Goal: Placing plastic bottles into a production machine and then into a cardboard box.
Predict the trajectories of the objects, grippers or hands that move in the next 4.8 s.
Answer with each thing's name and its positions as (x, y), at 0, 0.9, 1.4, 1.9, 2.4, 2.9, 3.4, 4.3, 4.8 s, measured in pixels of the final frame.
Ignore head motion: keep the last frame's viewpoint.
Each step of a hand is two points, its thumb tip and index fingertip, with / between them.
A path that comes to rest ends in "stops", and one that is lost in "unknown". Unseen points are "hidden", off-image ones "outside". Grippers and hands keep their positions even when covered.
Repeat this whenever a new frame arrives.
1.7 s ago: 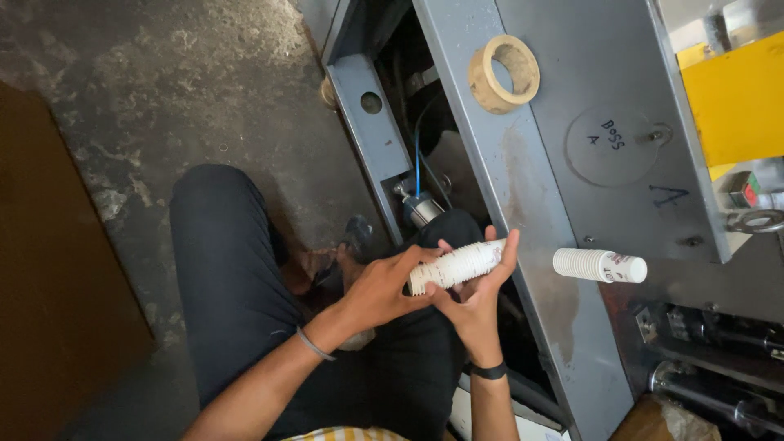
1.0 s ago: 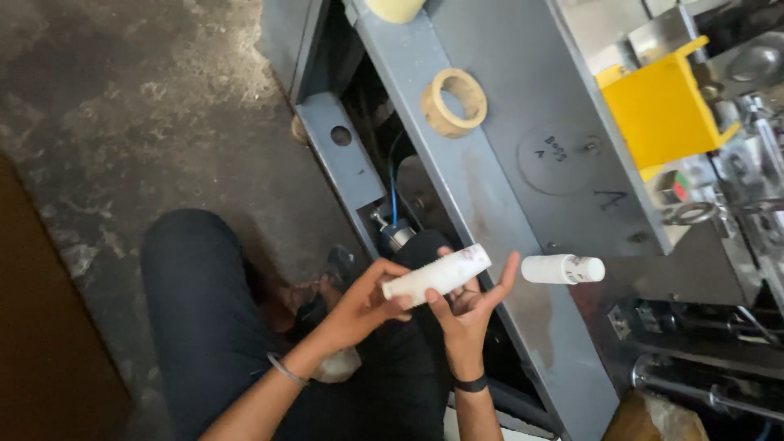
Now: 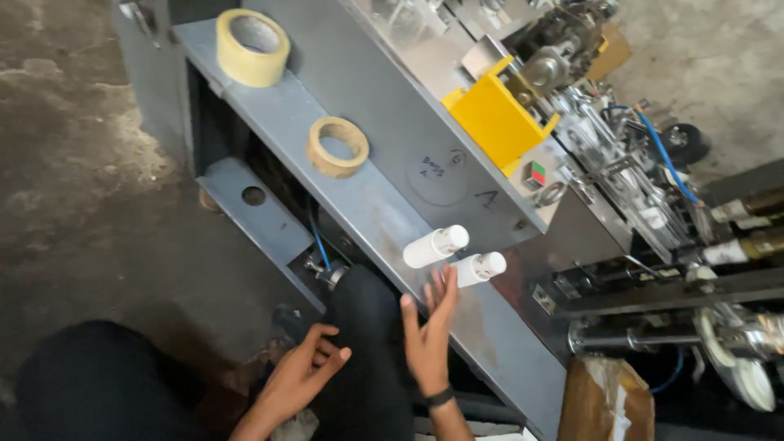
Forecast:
short stack of white paper cups: hidden (780, 336) outside (663, 315) (505, 277) (491, 280) stops
left hand: (345, 351)/(334, 334) (340, 355)/(332, 342) (342, 362)/(334, 349) (336, 364)/(324, 342) (331, 374)/(319, 345) (327, 383)/(317, 350) (328, 384)/(318, 352) (323, 388)/(312, 361) (322, 381)/(311, 356)
right hand: (410, 295)/(457, 267) (505, 295)/(558, 265) outside (736, 297)/outside (512, 274)/(554, 249) (433, 283)/(477, 240) (504, 277)/(530, 262) (597, 328)/(598, 317) (642, 435)/(656, 420)

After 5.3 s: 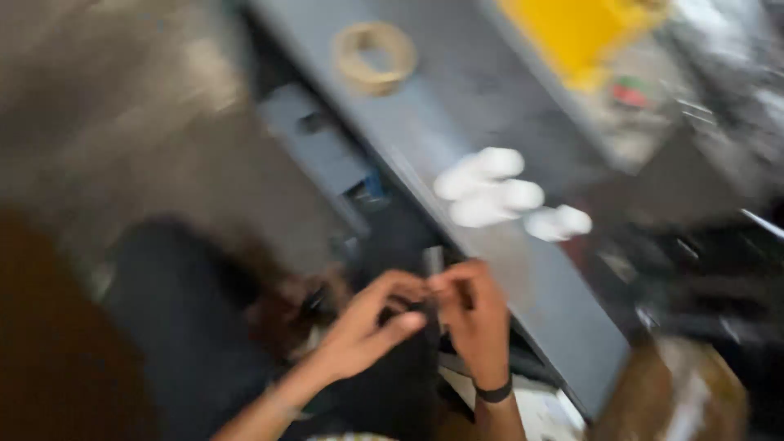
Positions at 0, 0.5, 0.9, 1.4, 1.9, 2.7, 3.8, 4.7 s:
tall stack of white paper cups: (495, 203) (495, 203) (495, 203) (495, 203) (495, 203) (468, 322) hidden hidden
clear plastic bag: (434, 279) (399, 297) (411, 283) (392, 291) (446, 273) (451, 308) hidden hidden
left hand: (412, 312)/(414, 282) (385, 302)/(388, 285) (392, 310)/(395, 305) (381, 295)/(368, 304) (426, 287)/(430, 277) (428, 291)/(424, 278) (422, 382)/(424, 362) (409, 345)/(401, 301)
right hand: (432, 288)/(442, 289) (430, 262)/(434, 250) (440, 261)/(454, 258) (399, 313)/(399, 312) (442, 294)/(460, 289) (398, 313)/(400, 303) (605, 319)/(580, 292) (314, 302)/(307, 274)

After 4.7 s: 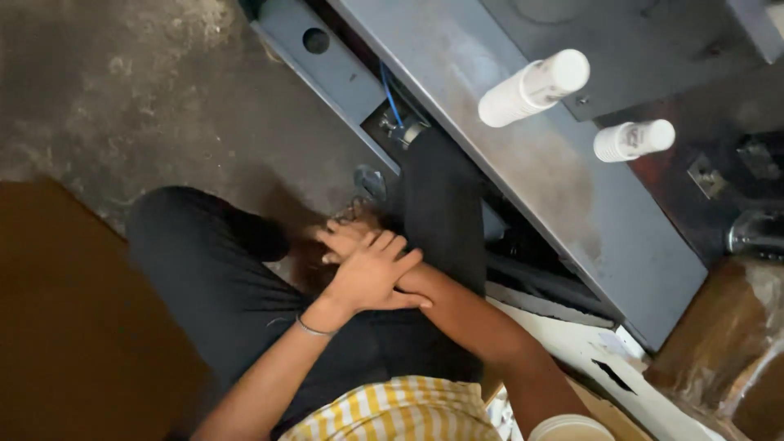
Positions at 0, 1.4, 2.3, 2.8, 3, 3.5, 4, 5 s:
left hand: (429, 302)/(416, 255) (435, 291)/(427, 266) (514, 334)/(525, 322) (440, 321)/(455, 288) (378, 299)/(383, 258) (433, 280)/(436, 245) (411, 235)/(402, 204) (388, 244)/(378, 182)
right hand: (329, 259)/(316, 230) (349, 238)/(353, 229) (346, 251)/(348, 244) (334, 252)/(338, 241) (332, 259)/(335, 246) (304, 258)/(305, 253) (328, 180)/(322, 182) (343, 169)/(332, 162)

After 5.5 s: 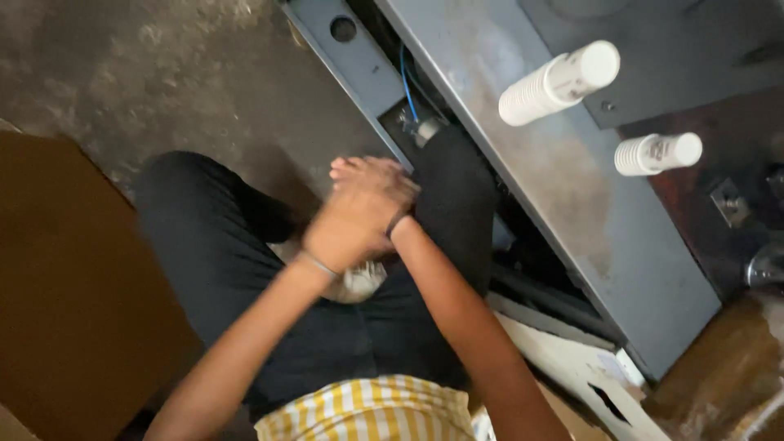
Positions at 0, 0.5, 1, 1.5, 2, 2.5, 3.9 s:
left hand: (390, 237)/(408, 190) (293, 206)/(275, 192) (301, 210)/(299, 200) (324, 208)/(319, 201) (369, 192)/(365, 189) (356, 205)/(350, 203) (314, 201)/(294, 180)
right hand: (347, 186)/(341, 180) (282, 188)/(291, 148) outside (247, 336)/(206, 288) (254, 320)/(197, 296) (269, 294)/(228, 279) (414, 141)/(383, 153)

